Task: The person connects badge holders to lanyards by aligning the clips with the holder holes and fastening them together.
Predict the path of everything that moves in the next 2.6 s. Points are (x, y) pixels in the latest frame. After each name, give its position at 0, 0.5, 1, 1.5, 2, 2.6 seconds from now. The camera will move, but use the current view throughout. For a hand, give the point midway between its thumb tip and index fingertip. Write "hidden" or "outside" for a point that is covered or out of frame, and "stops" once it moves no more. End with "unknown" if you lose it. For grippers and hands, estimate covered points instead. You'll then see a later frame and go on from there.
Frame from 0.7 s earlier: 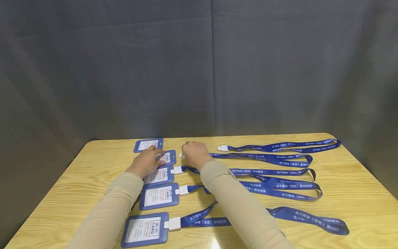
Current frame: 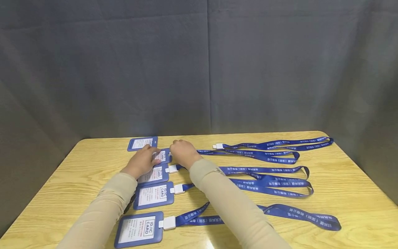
right hand: (178, 150) (177, 150) (177, 150) (184, 146) (210, 139) (219, 143)

